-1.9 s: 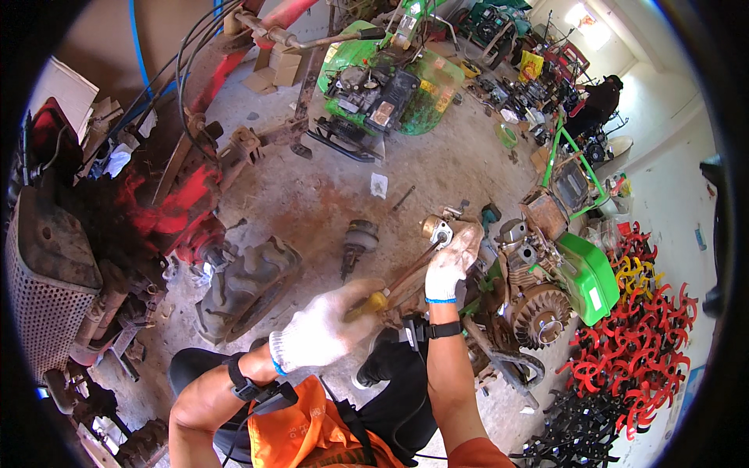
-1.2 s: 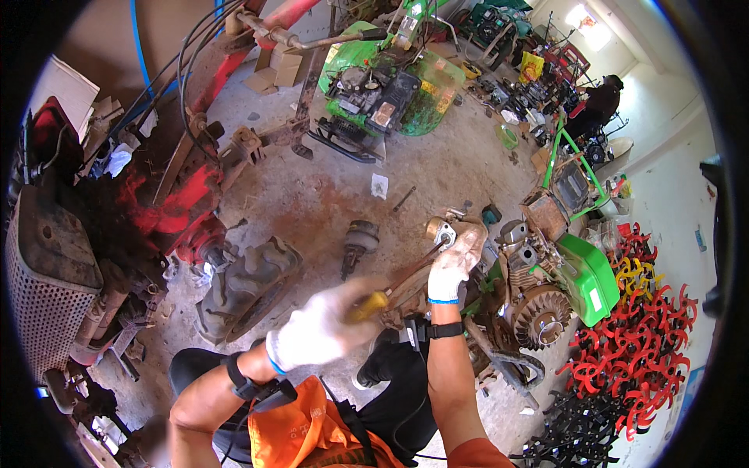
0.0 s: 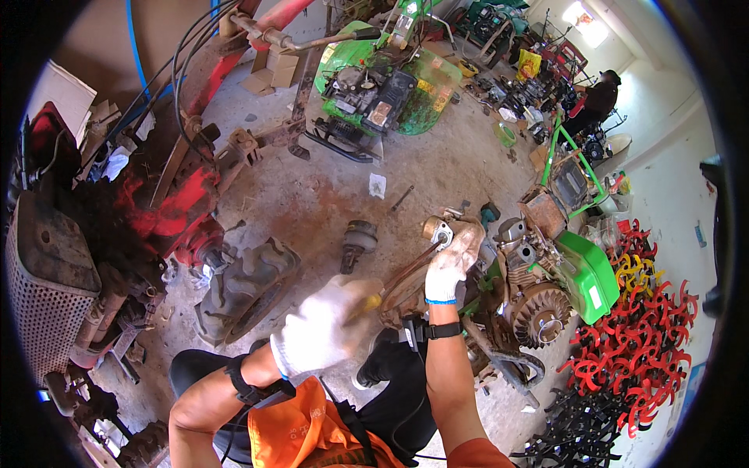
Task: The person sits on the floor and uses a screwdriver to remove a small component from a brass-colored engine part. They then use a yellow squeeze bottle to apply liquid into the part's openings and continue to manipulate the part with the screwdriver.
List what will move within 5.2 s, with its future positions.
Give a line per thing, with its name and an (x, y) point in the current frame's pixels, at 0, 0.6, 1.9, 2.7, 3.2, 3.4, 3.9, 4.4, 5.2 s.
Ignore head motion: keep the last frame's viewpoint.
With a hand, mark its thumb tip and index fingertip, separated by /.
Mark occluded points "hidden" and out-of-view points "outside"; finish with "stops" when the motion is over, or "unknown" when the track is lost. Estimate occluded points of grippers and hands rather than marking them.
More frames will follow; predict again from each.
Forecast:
yellow-handled screwdriver: (377, 298) (381, 290) (338, 237) (351, 289) stops
brass and silver carburetor: (439, 230) (444, 228) (376, 258) (407, 233) (411, 232) (412, 230) (412, 231) (411, 232) (415, 227)
left hand: (364, 318)/(378, 279) (362, 313)/(369, 281) (342, 263)/(326, 233) (329, 312)/(338, 281) (331, 296)/(342, 285) (331, 295)/(347, 285) (342, 307)/(348, 285) (345, 309)/(361, 278) (336, 296)/(351, 289)
right hand: (455, 236)/(466, 222) (469, 229)/(471, 215) (394, 240)/(373, 232) (428, 221)/(417, 213) (430, 222)/(425, 215) (430, 221)/(428, 212) (431, 221)/(424, 214) (429, 221)/(423, 213) (437, 220)/(431, 209)

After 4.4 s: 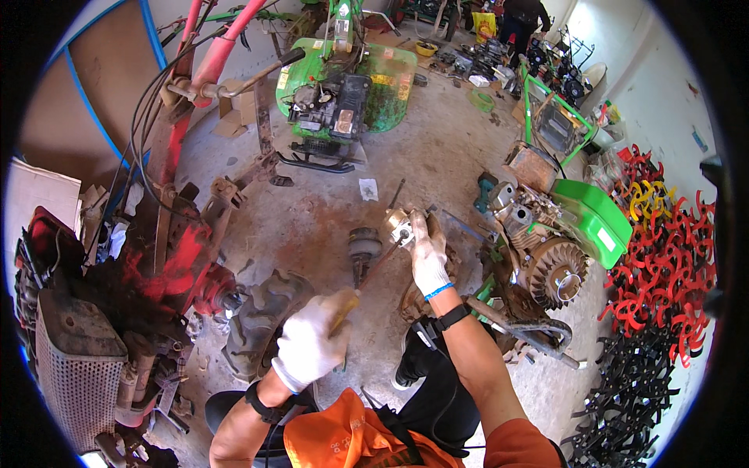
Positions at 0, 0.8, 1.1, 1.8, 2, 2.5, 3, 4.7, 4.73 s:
left hand: (348, 320)/(353, 288) (336, 309)/(352, 299) (346, 311)/(352, 295) (339, 317)/(348, 288) (338, 311)/(349, 295) (342, 320)/(349, 290) (340, 309)/(347, 293) (344, 314)/(350, 290) (347, 316)/(351, 289)
right hand: (415, 212)/(409, 205) (421, 209)/(414, 199) (419, 211)/(412, 201) (422, 207)/(416, 198) (419, 209)/(414, 199) (417, 209)/(413, 200) (424, 207)/(418, 198) (434, 209)/(430, 194) (434, 209)/(431, 195)

